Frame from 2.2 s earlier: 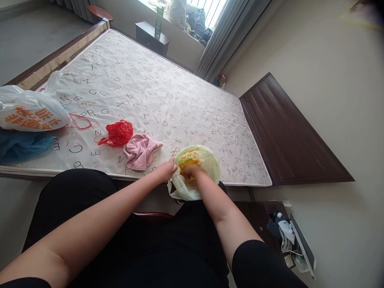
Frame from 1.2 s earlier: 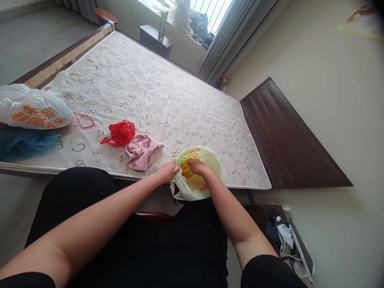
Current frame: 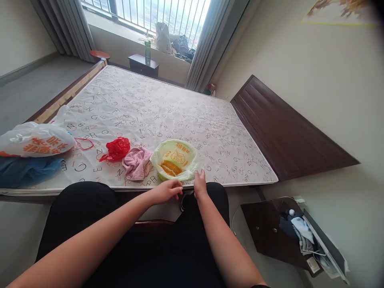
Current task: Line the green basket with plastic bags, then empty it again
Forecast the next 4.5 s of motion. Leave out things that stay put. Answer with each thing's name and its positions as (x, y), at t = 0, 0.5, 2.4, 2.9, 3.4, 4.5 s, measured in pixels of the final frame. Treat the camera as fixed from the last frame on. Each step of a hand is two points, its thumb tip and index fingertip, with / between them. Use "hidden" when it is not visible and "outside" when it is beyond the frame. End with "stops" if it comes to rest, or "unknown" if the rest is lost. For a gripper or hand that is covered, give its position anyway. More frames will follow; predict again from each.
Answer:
green plastic basket: (174, 162) (176, 161) (163, 172) (165, 168) (164, 160) (164, 155)
white plastic bag with orange print: (176, 161) (176, 159) (162, 173) (164, 170) (164, 161) (164, 156)
left hand: (183, 187)/(181, 188) (161, 164)/(158, 151) (156, 151)/(154, 152) (154, 151)/(153, 149) (152, 149)/(152, 146) (152, 143)/(152, 141)

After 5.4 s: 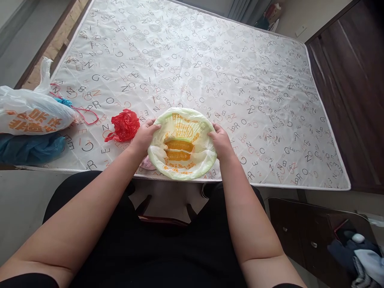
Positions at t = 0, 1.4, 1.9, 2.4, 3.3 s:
white plastic bag with orange print: (182, 144) (187, 145) (192, 148) (242, 188) (242, 188)
crumpled red plastic bag: (125, 126) (125, 126) hidden hidden (189, 142)
left hand: (162, 126)/(163, 123) (129, 111)/(119, 101) unknown
right hand: (206, 131)/(205, 125) (207, 131)/(204, 126) (208, 131)/(204, 127) (225, 123)/(227, 105) (190, 135)/(183, 125)

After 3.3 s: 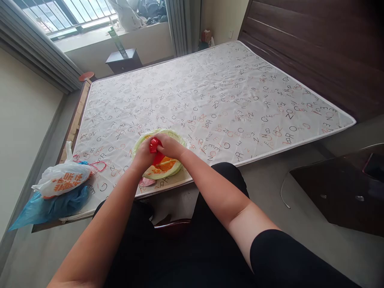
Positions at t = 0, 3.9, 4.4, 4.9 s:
green plastic basket: (160, 156) hidden (135, 187) (129, 190)
white plastic bag with orange print: (161, 161) hidden (139, 180) (141, 177)
crumpled red plastic bag: (156, 150) (143, 189) stops

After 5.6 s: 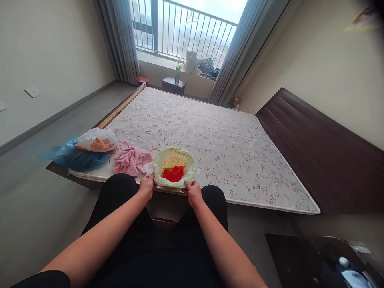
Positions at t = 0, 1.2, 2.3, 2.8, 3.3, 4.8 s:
white plastic bag with orange print: (175, 168) (175, 172) (175, 174) (174, 180) (172, 178) (172, 189)
left hand: (157, 170)/(154, 174) (163, 185)/(159, 188) (155, 145)/(154, 145) (166, 159)/(163, 161) (165, 154)/(162, 154) (160, 171)/(162, 173)

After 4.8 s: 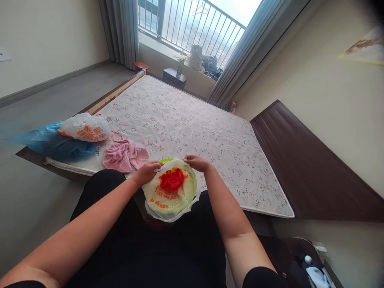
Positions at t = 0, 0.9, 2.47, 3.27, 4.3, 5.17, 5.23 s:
white plastic bag with orange print: (170, 190) (170, 192) (179, 164) (181, 165) (185, 177) (181, 173) (182, 173)
left hand: (158, 171)/(160, 173) (159, 172)/(161, 174) (139, 139)/(139, 137) (134, 130)/(145, 134) (190, 174)/(189, 171) (157, 144)/(158, 145) (162, 146)/(164, 144)
right hand: (183, 162)/(184, 163) (186, 172)/(187, 171) (224, 170)/(224, 172) (238, 169)/(234, 174) (199, 155)/(203, 150) (220, 160)/(218, 159) (219, 160)/(219, 156)

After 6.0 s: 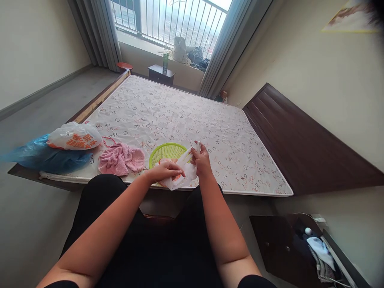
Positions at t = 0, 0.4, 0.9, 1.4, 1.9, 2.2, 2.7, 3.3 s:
white plastic bag with orange print: (181, 172) (180, 173) (181, 176) (178, 177) (171, 175) (175, 173) (176, 181) (180, 171)
left hand: (184, 175)/(184, 178) (182, 163)/(185, 163) (184, 167)/(182, 173) (182, 170)/(180, 171) (176, 164)/(175, 164) (179, 169)/(176, 168) (181, 176)/(180, 173) (176, 179)/(184, 175)
right hand: (191, 147)/(195, 142) (185, 150)/(181, 144) (182, 155)/(180, 148) (187, 158)/(186, 158) (178, 170)/(176, 174) (187, 164)/(182, 163) (177, 164)/(174, 168) (192, 152)/(195, 158)

